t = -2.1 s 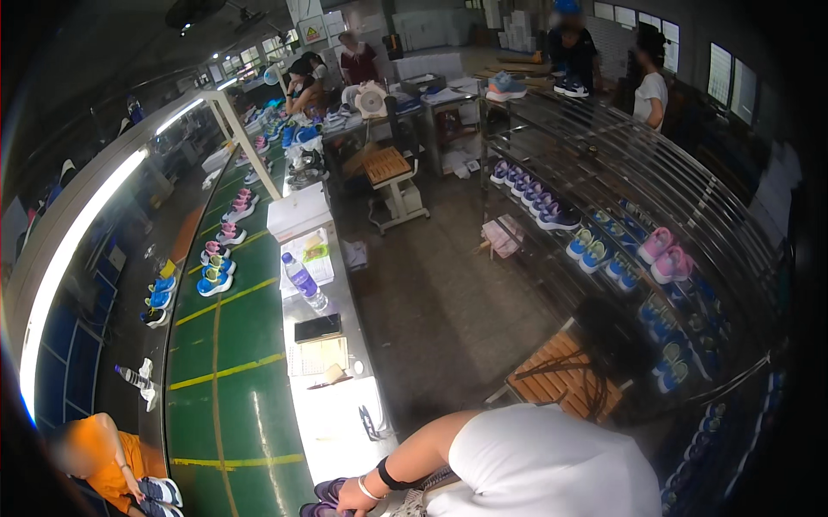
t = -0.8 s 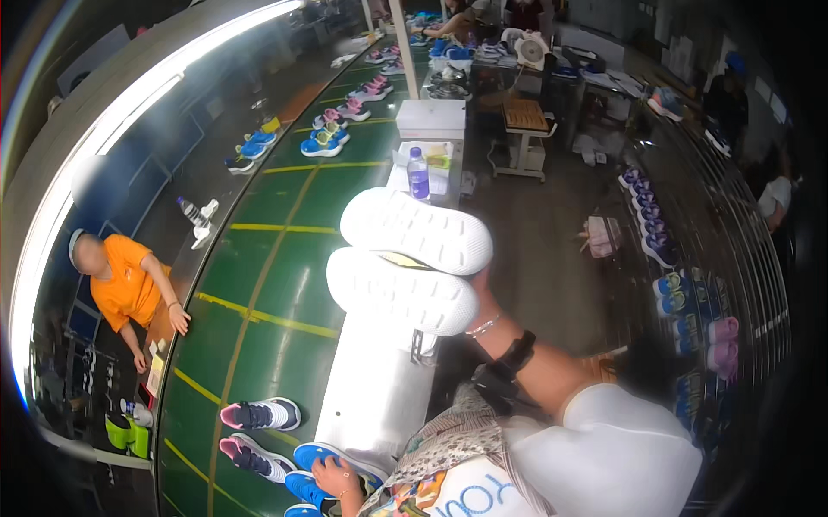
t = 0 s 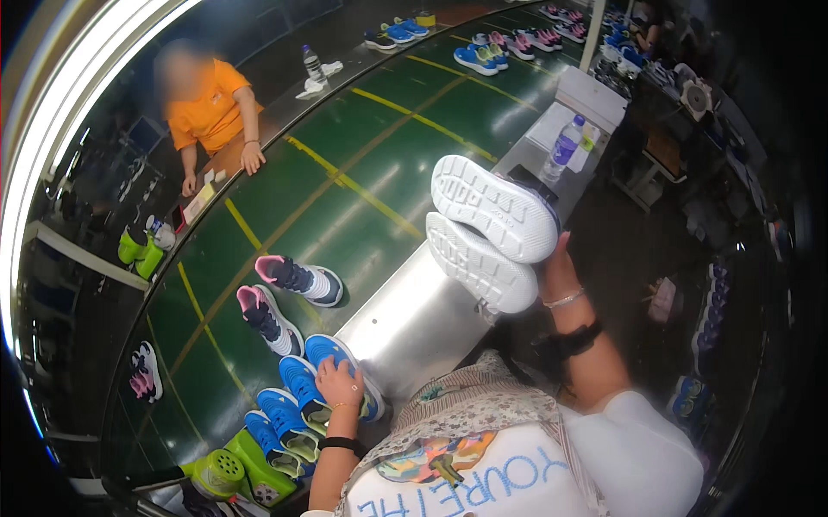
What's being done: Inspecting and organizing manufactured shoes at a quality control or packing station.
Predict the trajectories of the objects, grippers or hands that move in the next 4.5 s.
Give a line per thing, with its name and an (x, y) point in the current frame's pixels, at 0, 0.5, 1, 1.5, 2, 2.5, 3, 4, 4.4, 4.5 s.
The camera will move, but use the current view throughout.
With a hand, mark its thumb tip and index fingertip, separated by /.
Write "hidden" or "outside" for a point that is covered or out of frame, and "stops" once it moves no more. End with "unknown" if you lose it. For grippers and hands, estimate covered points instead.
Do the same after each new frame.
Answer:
pair of purple and navy sneakers: (489, 235) (399, 252) (394, 126) stops
pair of navy sneakers with pink lining: (286, 300) (286, 300) (292, 296) (302, 252) (408, 300) (406, 309) (411, 317) outside outside outside
left hand: (357, 372)/(347, 365) (351, 367)/(340, 362) (271, 273)/(267, 296) (285, 249)/(278, 230) (378, 336)/(389, 332) (373, 348)/(383, 338) (408, 346)/(409, 328) outside outside outside
right hand: (571, 228)/(523, 220) (414, 266)/(406, 243) (444, 229)/(431, 208) (479, 287)/(475, 267) (502, 332)/(499, 309) (511, 350)/(511, 328) (512, 356)/(511, 336) (391, 359)/(373, 365) (384, 437)/(370, 441) (379, 445)/(366, 446)

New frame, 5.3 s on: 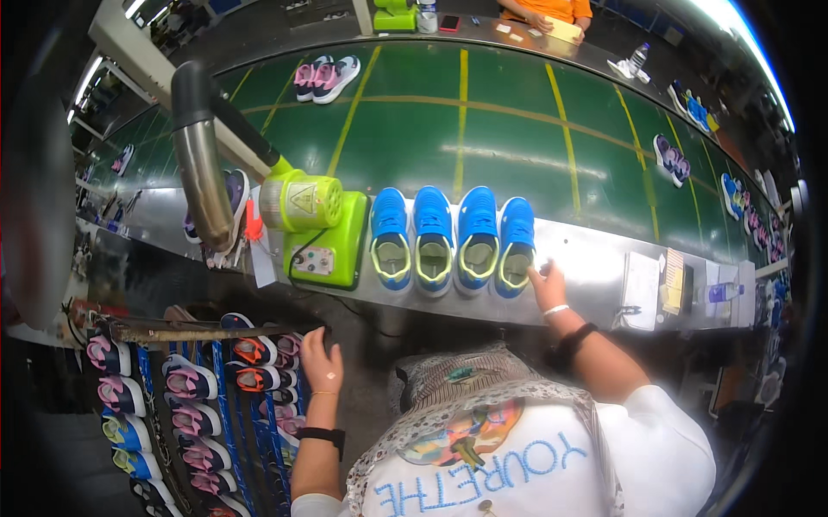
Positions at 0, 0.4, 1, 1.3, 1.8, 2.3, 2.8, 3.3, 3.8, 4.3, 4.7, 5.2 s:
blue sneaker with lime lining: (515, 246) (538, 252) (612, 254) (613, 249) (654, 224) (645, 239) (637, 253) (627, 267) (612, 258) (629, 276) (666, 274) (634, 253)
blue sneaker with lime lining: (477, 240) (477, 240) (515, 244) (563, 224) (587, 190) (570, 226) (575, 219) (493, 246) (511, 229) stops
left hand: (333, 348)/(321, 330) (459, 260)/(454, 230) (494, 263)/(495, 246) (544, 236)/(549, 232) (556, 203)/(566, 195) (536, 196)/(571, 232) (542, 190)/(578, 227) (482, 241)/(477, 231) (609, 225)/(607, 228) (619, 247)/(616, 247) (663, 243)/(651, 243) (632, 208)/(633, 229)
right hand: (528, 273)/(544, 259) (546, 277)/(542, 260) (606, 274)/(598, 265) (606, 266)/(597, 262) (655, 275)/(642, 238) unknown

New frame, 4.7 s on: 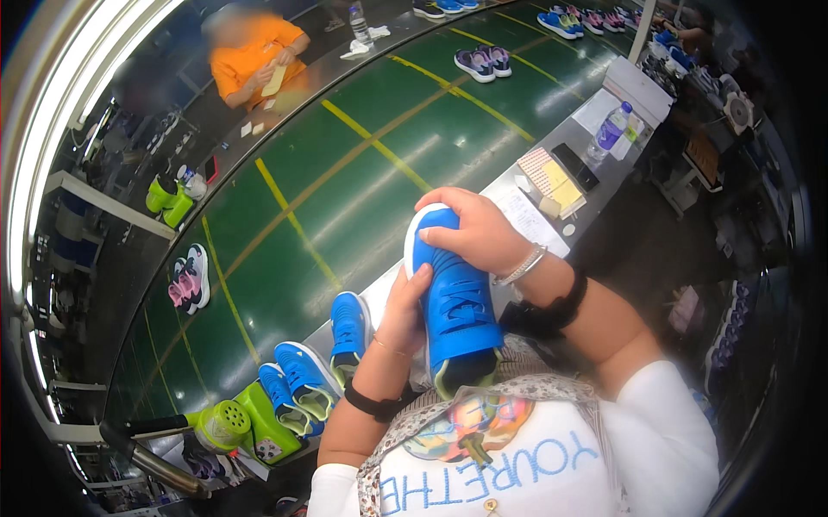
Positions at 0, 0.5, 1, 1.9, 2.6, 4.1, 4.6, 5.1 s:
blue sneaker with lime lining: (453, 300) (435, 271) (421, 262) (436, 250) (496, 222) (378, 302) (374, 495) outside
blue sneaker with lime lining: (349, 336) (349, 336) (349, 336) (349, 336) (349, 336) (319, 373) outside outside
left hand: (429, 264)/(444, 245) (388, 243)/(425, 239) (375, 232)/(409, 231) (397, 217)/(428, 221) (484, 186)/(480, 186) (383, 382)/(342, 361) outside/(379, 512) outside
right hand: (430, 234)/(425, 205) (557, 210)/(560, 209) (544, 186)/(542, 188) (528, 171)/(529, 173) (518, 154)/(502, 152) (374, 267)/(359, 307) (386, 452)/(393, 450) (346, 497)/(349, 489)

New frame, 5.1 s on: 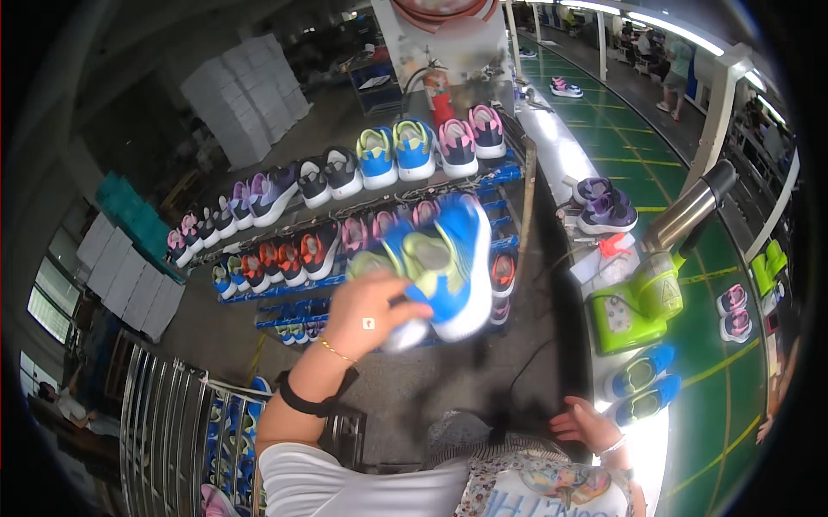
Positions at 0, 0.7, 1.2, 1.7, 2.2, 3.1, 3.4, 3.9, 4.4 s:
blue sneaker with lime lining: (449, 268) (416, 117) (455, 120) stops
blue sneaker with lime lining: (386, 278) (372, 125) (412, 132) stops
blue sneaker with lime lining: (646, 401) (646, 401) (646, 401) (646, 401) (641, 497) (673, 487) (681, 484) (674, 494) (677, 486)
blue sneaker with lime lining: (640, 371) (640, 371) (640, 371) (636, 385) (636, 452) (676, 437) (683, 434) (671, 451) (668, 444)
left hand: (427, 313)/(406, 294) (410, 125)/(398, 103) (576, 270)/(589, 252) (617, 394)/(629, 372) (614, 454)/(624, 444) (663, 441)/(665, 447) (670, 431)/(671, 436) (671, 426)/(672, 451) (670, 425)/(668, 427)
right hand: (577, 408)/(567, 402) (598, 429)/(590, 424) (597, 454)/(587, 453) (606, 513)/(600, 510) (616, 515)/(628, 504) (654, 504)/(668, 487) (661, 506)/(676, 488) (671, 516)/(665, 480) (674, 503)/(679, 489)

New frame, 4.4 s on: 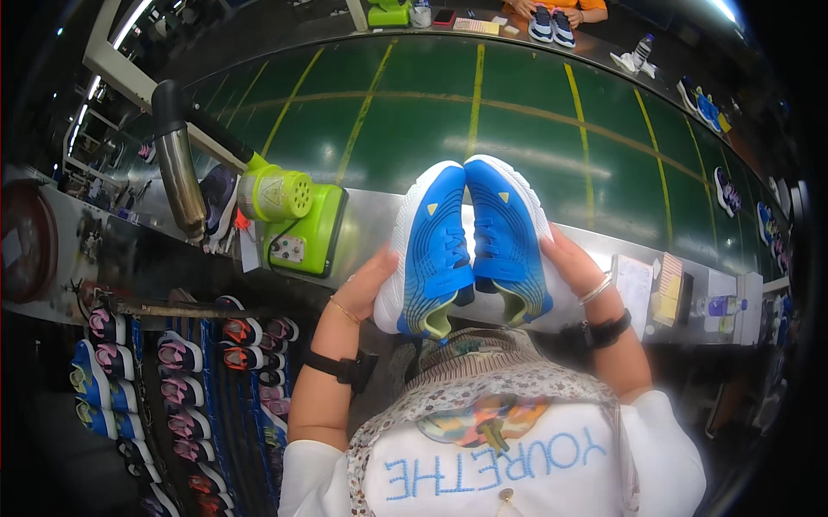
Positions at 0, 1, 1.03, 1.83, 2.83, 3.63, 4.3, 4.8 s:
blue sneaker with lime lining: (508, 239) (504, 228) (504, 228) (460, 241) (503, 176) (703, 182) stops
blue sneaker with lime lining: (431, 249) (413, 244) (412, 244) (416, 251) (489, 245) (700, 191) stops
left hand: (396, 252)/(415, 238) (396, 236)/(424, 235) (395, 236)/(423, 234) (415, 294)/(401, 279) (395, 325)/(400, 326) (437, 282)/(435, 280) (426, 414)/(424, 413) (452, 442)/(453, 440)
right hand: (540, 239)/(528, 218) (516, 219)/(485, 217) (515, 220)/(484, 217) (450, 294)/(453, 274) (560, 223)/(518, 215) (659, 205)/(665, 191) (428, 348)/(422, 348) (361, 369)/(367, 357)

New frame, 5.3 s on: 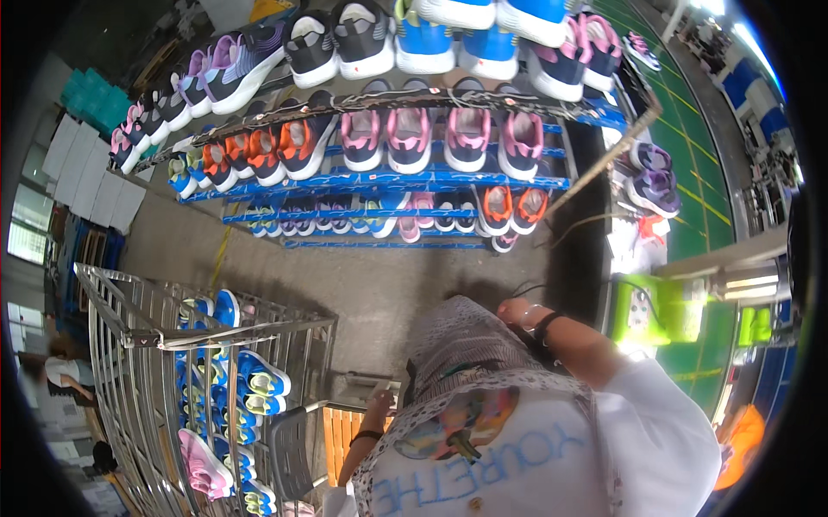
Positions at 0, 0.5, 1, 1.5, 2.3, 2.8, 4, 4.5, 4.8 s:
pair of blue and lime sneakers: (373, 217) (373, 217) (373, 217) (369, 223) (350, 309) (472, 326) (615, 401) (617, 399) (619, 409)
pair of pink sneakers: (415, 216) (415, 216) (415, 216) (420, 215) (440, 310) (519, 423) (582, 485) stops
left hand: (395, 411)/(398, 407) (393, 324)/(387, 324) (375, 248)/(369, 229) (386, 243)/(378, 229) (368, 329)/(362, 321) (431, 337)/(441, 314) (570, 401)/(586, 390) (575, 398)/(591, 389) (579, 404)/(596, 394)
right hand: (498, 317)/(500, 316) (480, 299)/(483, 300) (428, 256)/(422, 234) (422, 241)/(423, 229) (435, 335)/(442, 323) (497, 419)/(506, 425) outside outside outside

